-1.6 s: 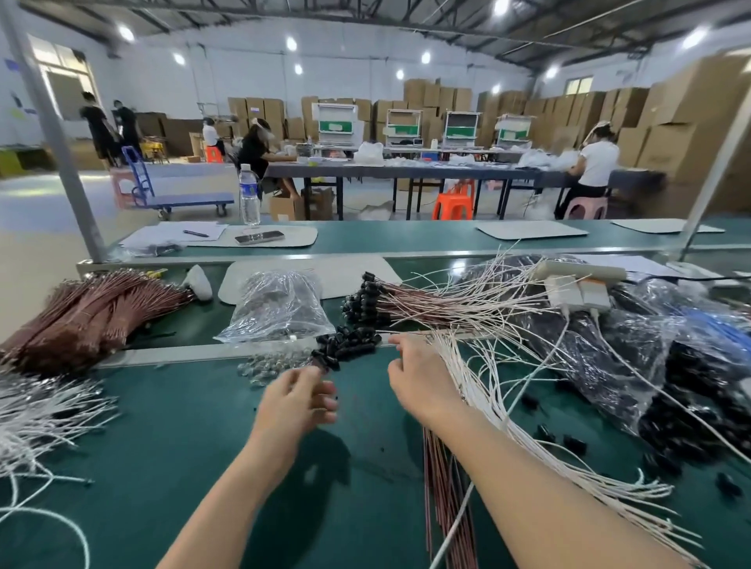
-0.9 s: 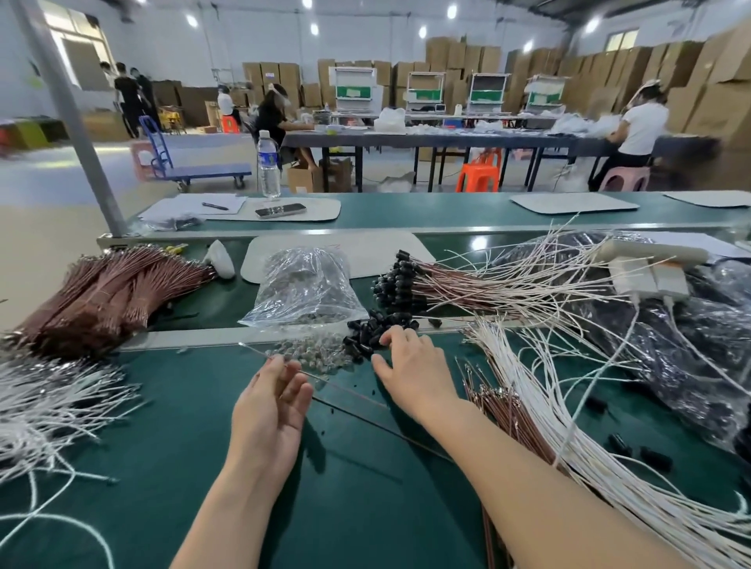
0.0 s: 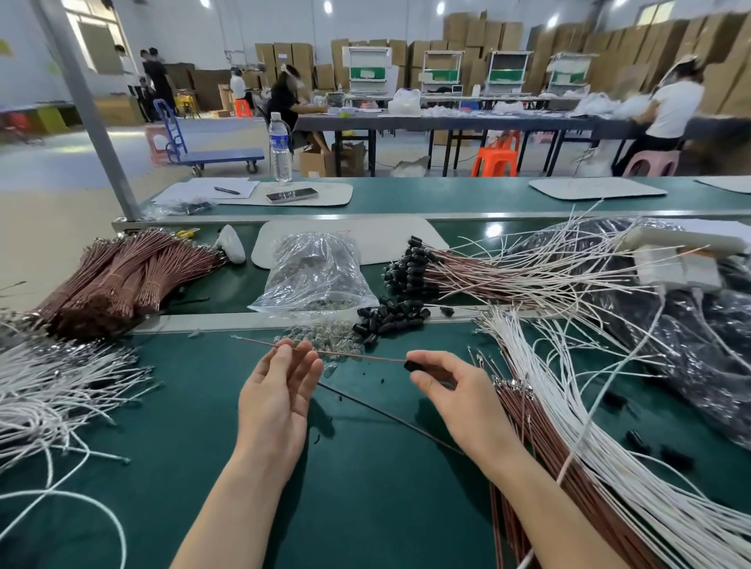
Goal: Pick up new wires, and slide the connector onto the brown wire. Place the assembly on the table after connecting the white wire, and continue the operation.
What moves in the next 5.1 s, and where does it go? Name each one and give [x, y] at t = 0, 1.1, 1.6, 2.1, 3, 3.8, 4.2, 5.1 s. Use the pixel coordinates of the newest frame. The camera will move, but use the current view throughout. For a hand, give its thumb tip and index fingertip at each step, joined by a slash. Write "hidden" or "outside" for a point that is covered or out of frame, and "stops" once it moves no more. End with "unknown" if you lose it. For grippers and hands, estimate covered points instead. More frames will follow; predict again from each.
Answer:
brown wire: [323, 351] [326, 352] [367, 352] [376, 367] [403, 367] [597, 380] [585, 374] [471, 388]
black connector: [413, 366] [416, 360] [403, 358] [394, 383] [418, 372] [645, 320] [624, 314] [438, 356]
white wire: hidden hidden hidden hidden hidden hidden [541, 360] [329, 384]
left hand: [289, 347]/[296, 342] [302, 338]/[305, 343] [335, 348]/[343, 347] [338, 347]/[346, 353] [379, 360]/[391, 361] [534, 355]/[521, 366] [527, 327]/[527, 347] [286, 346]/[295, 344]
right hand: [411, 375]/[406, 355] [414, 373]/[412, 345] [403, 368]/[418, 329] [401, 390]/[393, 371] [422, 380]/[405, 353] [641, 327]/[626, 312] [619, 318]/[606, 308] [439, 363]/[430, 348]

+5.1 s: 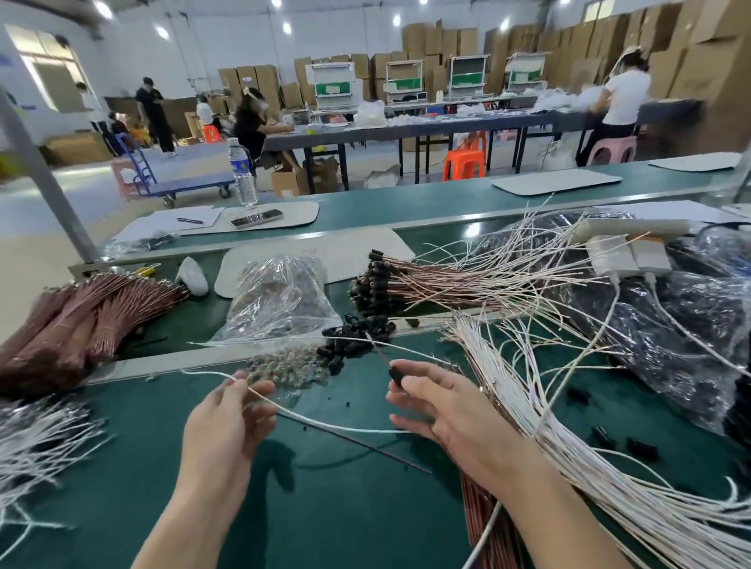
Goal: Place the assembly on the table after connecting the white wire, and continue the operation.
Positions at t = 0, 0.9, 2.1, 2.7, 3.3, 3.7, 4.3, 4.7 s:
brown wire: [432, 405] [444, 402] [440, 376] [432, 378] [413, 389] [404, 398] [408, 403] [414, 400]
black connector: [397, 375] [417, 364] [412, 366] [398, 376] [389, 387] [380, 397] [383, 400] [386, 396]
white wire: [293, 415] [284, 420] [266, 413] [261, 411] [266, 422] [266, 425] [266, 420] [265, 431]
left hand: [243, 383]/[254, 378] [369, 423]/[373, 421] [321, 394]/[329, 383] [318, 398]/[326, 384] [325, 392]/[326, 395] [315, 399]/[316, 404] [324, 400]/[326, 396] [332, 404]/[339, 402]
right hand: [399, 382]/[387, 368] [418, 365]/[405, 354] [412, 380]/[408, 357] [401, 391]/[396, 349] [392, 401]/[383, 377] [384, 410]/[372, 391] [386, 414]/[373, 397] [390, 409]/[375, 386]

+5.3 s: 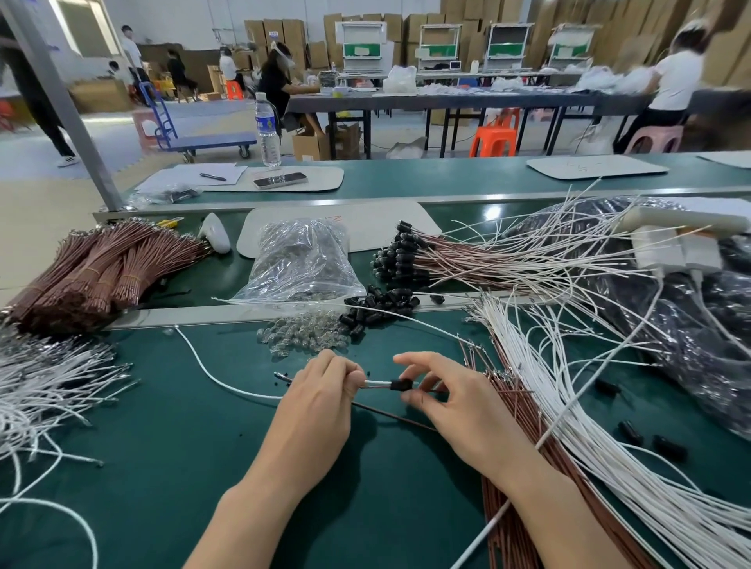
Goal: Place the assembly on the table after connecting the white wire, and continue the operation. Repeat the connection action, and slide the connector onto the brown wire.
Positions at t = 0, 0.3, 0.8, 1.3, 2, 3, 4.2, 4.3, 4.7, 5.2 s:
brown wire: [434, 391] [426, 396] [425, 389] [411, 370] [402, 358] [408, 362] [438, 386] stops
black connector: [401, 385] [394, 390] [387, 384] [366, 369] [338, 366] [344, 368] [383, 382] [388, 382] [405, 367] [398, 370]
white wire: [287, 397] [290, 393] [287, 393] [308, 376] [436, 340] [443, 359] [472, 387] [473, 388] [491, 395] [490, 397]
left hand: [356, 372]/[357, 390] [367, 377]/[369, 386] [376, 388]/[380, 376] [356, 372]/[361, 360] [326, 370]/[335, 358] [333, 372]/[343, 362] [372, 385]/[380, 371] [378, 388]/[384, 369] [364, 374]/[369, 369] [364, 371]/[368, 379]
right hand: [403, 397]/[392, 360] [397, 400]/[386, 364] [400, 384]/[396, 382] [441, 353]/[438, 355] [558, 311]/[549, 315] [480, 328]/[475, 302] [379, 395]/[371, 363] [389, 388]/[376, 365] [405, 373]/[394, 356] [400, 374]/[389, 360]

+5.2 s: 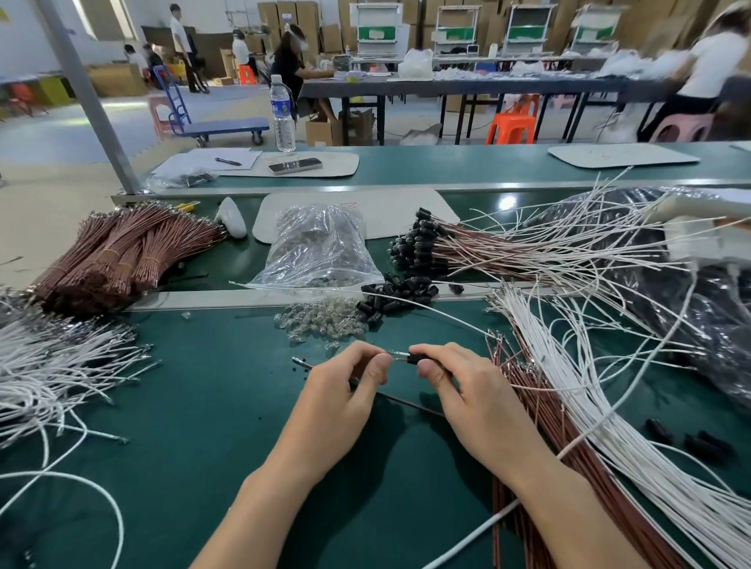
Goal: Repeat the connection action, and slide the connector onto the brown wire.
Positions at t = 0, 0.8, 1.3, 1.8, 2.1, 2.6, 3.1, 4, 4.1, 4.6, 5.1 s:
black connector: [418, 358] [418, 358] [414, 363] [429, 372] [432, 374] hidden hidden [439, 380] [440, 380] [413, 367] [440, 378]
left hand: [384, 358]/[388, 367] [386, 355]/[391, 368] [389, 362]/[395, 367] [395, 367]/[401, 376] [395, 367]/[398, 379] [395, 363]/[398, 377] [396, 366]/[401, 369] [400, 369]/[402, 376] [401, 372]/[403, 377] [389, 359]/[391, 365] [399, 364]/[401, 371]
right hand: [421, 362]/[409, 348] [416, 369]/[407, 351] [420, 362]/[404, 351] [409, 367]/[403, 367] [408, 371]/[404, 370] [405, 376]/[403, 378] [409, 371]/[409, 375] [405, 373]/[405, 377] [406, 373]/[405, 376] [415, 366]/[404, 362] [404, 372]/[399, 368]

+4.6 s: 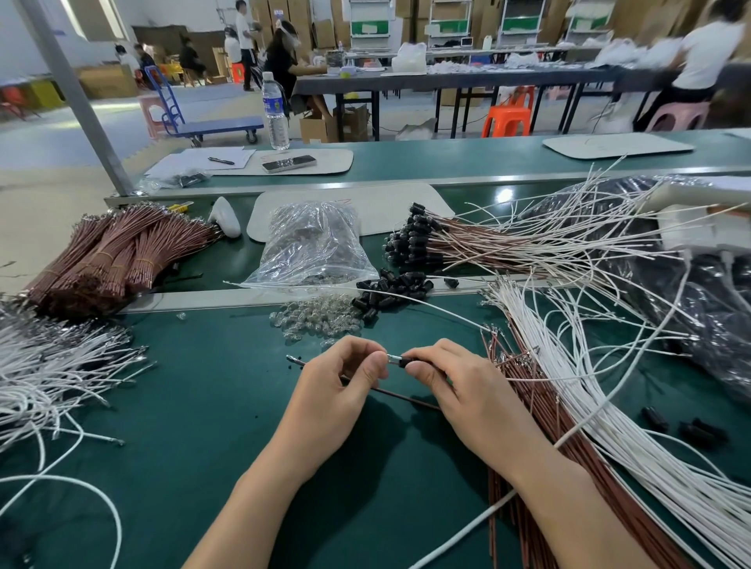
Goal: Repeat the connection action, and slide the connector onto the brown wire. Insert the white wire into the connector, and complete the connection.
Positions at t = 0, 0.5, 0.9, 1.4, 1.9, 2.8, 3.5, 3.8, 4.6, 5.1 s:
black connector: [408, 363] [435, 373] hidden hidden hidden hidden hidden hidden hidden hidden
small clear plastic insert: hidden hidden hidden hidden [327, 335] [392, 355] [396, 356] [391, 356] [397, 369] [400, 364]
left hand: [383, 355]/[386, 361] [394, 361]/[396, 367] [346, 337]/[346, 340] [331, 345]/[326, 342] [333, 339]/[340, 369] [388, 358]/[393, 349] [391, 356]/[395, 347] [383, 357]/[396, 350] [383, 370]/[403, 360] [390, 368]/[401, 357]
right hand: [409, 362]/[399, 358] [399, 368]/[394, 364] [403, 371]/[402, 374] [401, 370]/[402, 373] [403, 364]/[402, 371] [405, 363]/[402, 364] [405, 363]/[402, 366] [405, 363]/[401, 367] [401, 368]/[396, 379] [406, 358]/[401, 369]

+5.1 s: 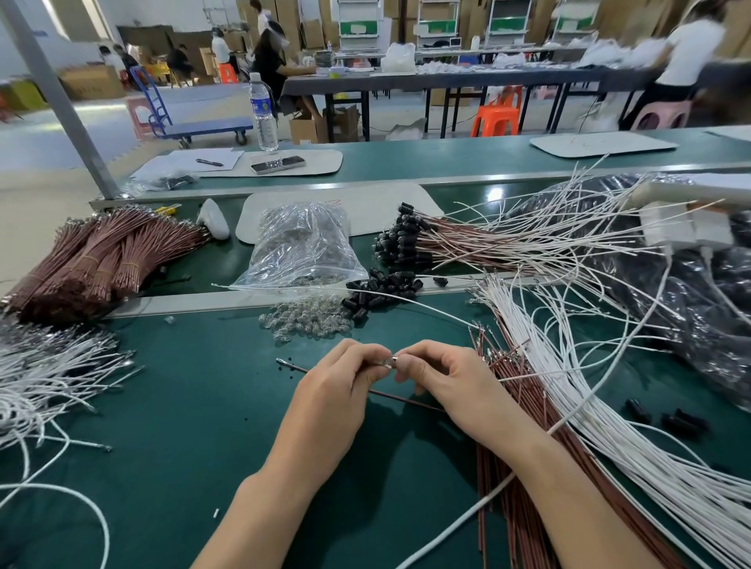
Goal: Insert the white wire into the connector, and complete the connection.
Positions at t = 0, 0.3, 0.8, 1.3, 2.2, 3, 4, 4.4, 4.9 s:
white wire: [505, 379] [506, 380] [504, 381] [507, 381] [521, 385] [531, 385] [507, 375] [506, 378] [497, 387]
small clear plastic insert: [390, 363] [388, 362] [388, 360] [392, 368] [397, 385] [405, 388] [379, 361] hidden hidden
left hand: [380, 367]/[391, 356] [377, 366]/[387, 354] [378, 364]/[386, 354] [381, 370]/[394, 358] [395, 391]/[398, 385] [400, 390]/[408, 382] [374, 365]/[380, 360] [382, 379]/[386, 359] [396, 371]/[379, 354]
right hand: [395, 357]/[390, 367] [395, 361]/[389, 363] [392, 361]/[389, 366] [393, 368]/[387, 369] [400, 382]/[393, 393] [407, 386]/[400, 392] [400, 372]/[390, 359] [401, 375]/[387, 359] [395, 368]/[384, 374]

